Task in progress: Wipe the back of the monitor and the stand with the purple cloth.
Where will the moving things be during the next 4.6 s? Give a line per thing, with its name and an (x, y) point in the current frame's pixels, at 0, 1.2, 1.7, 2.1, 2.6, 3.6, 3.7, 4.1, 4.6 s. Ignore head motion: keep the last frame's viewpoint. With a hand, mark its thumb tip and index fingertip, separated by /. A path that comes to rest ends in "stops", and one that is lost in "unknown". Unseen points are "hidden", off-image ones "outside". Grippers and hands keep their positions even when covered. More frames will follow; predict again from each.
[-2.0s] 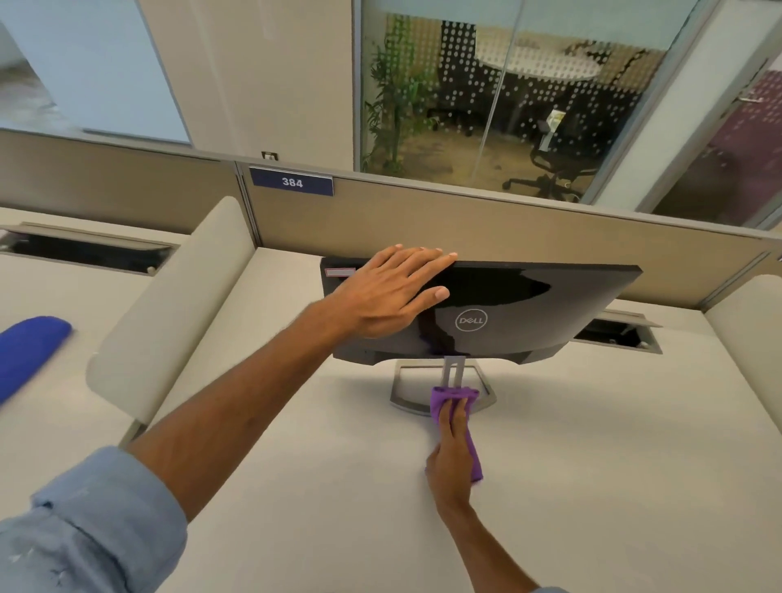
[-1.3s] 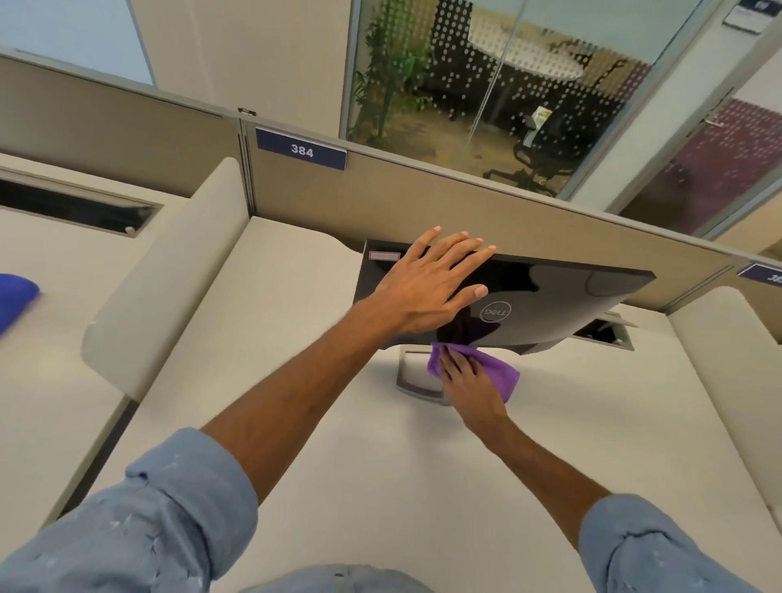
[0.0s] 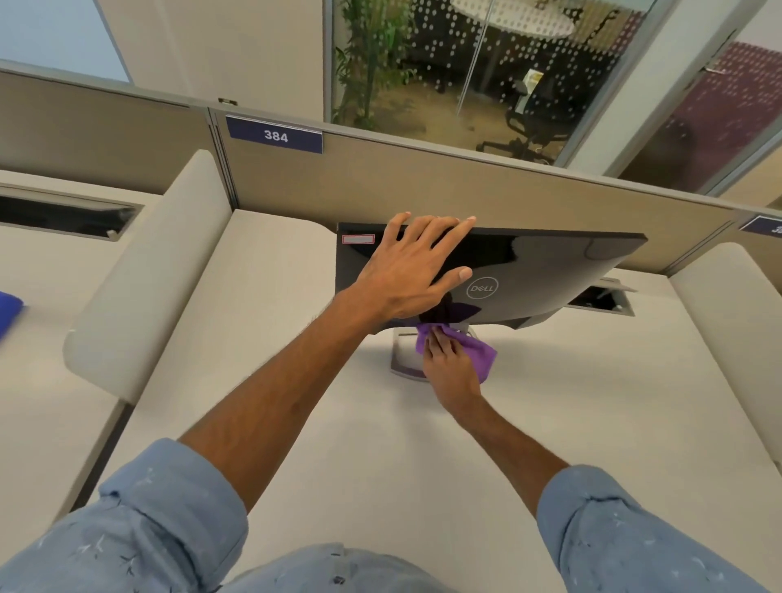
purple cloth: (461, 352) (404, 364) (403, 342) (400, 392) (418, 380) (467, 369) (495, 376) (466, 364) (466, 364)
left hand: (466, 266)/(466, 216) (466, 270)/(465, 218) (460, 281)/(465, 221) (459, 282)/(464, 219) (465, 280)/(466, 220) (503, 285)/(494, 225) stops
right hand: (445, 387)/(437, 349) (405, 395)/(411, 360) (398, 359)/(401, 338) (404, 398)/(397, 380) (414, 402)/(409, 360) (485, 363)/(488, 343) (508, 372)/(513, 356) (460, 370)/(464, 347) (472, 350)/(469, 337)

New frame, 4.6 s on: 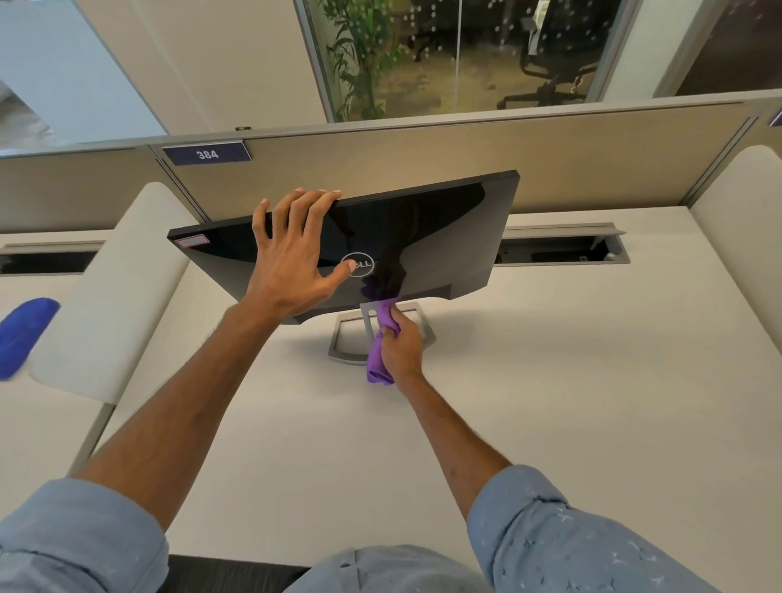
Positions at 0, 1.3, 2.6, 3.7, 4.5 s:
purple cloth: (382, 342) (413, 366) (432, 349) (358, 407) (339, 465)
left hand: (352, 256)/(330, 196) (352, 254)/(330, 195) (353, 253)/(331, 193) (333, 251)/(315, 185) (299, 251)/(274, 203)
right hand: (385, 327)/(386, 314) (411, 388)/(406, 362) (419, 365)/(425, 327) (392, 427)/(372, 387) (369, 370)/(357, 342)

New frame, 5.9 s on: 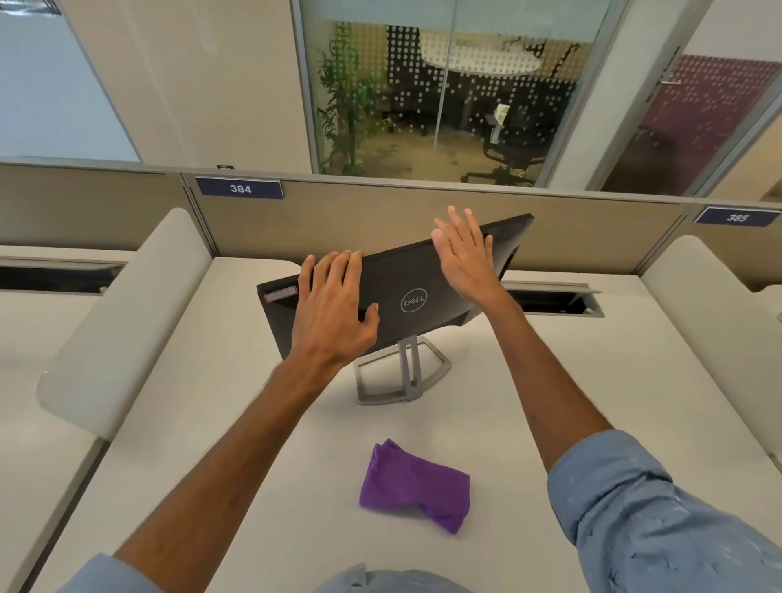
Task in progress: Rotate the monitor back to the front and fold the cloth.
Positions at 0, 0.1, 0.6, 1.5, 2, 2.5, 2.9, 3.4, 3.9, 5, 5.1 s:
black Dell monitor: (407, 293) (407, 293) (402, 296) (410, 303) (410, 312) (407, 310) (422, 317) (421, 309) (413, 309) (403, 304) (403, 304)
left hand: (377, 304)/(356, 255) (377, 308)/(356, 257) (403, 327)/(368, 269) (475, 332)/(431, 292) (406, 219)/(410, 193) (418, 222)/(425, 218) (408, 226)/(413, 219) (386, 234)/(384, 225) (365, 244)/(370, 234) (374, 273)/(361, 232) (373, 284)/(356, 240)
right hand: (439, 234)/(438, 221) (431, 236)/(434, 222) (416, 232)/(414, 218) (400, 226)/(392, 205) (412, 267)/(421, 229) (413, 283)/(427, 243) (435, 278)/(437, 241) (454, 276)/(464, 257) (461, 244)/(464, 250) (458, 225)/(455, 212) (454, 240)/(450, 217)

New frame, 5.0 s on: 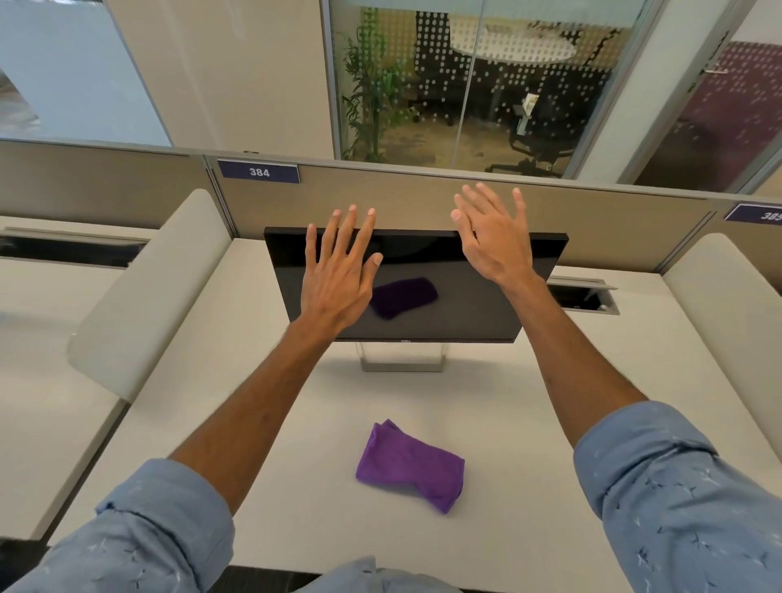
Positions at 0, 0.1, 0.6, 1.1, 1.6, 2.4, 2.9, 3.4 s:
purple cloth: (411, 465) (411, 465) (409, 462) (425, 460) (472, 432) (596, 367) (574, 376) (574, 373)
left hand: (376, 255)/(365, 214) (375, 266)/(361, 222) (382, 470)/(386, 457) (382, 465)/(390, 449) (431, 414)/(437, 407) (544, 351)/(569, 324) (557, 379)/(554, 354) (558, 387)/(554, 360)
right hand: (461, 211)/(460, 198) (456, 225)/(454, 202) (410, 478)/(421, 460) (421, 474)/(420, 447) (493, 429)/(480, 421) (584, 403)/(589, 376) (567, 403)/(573, 376) (564, 397)/(569, 372)

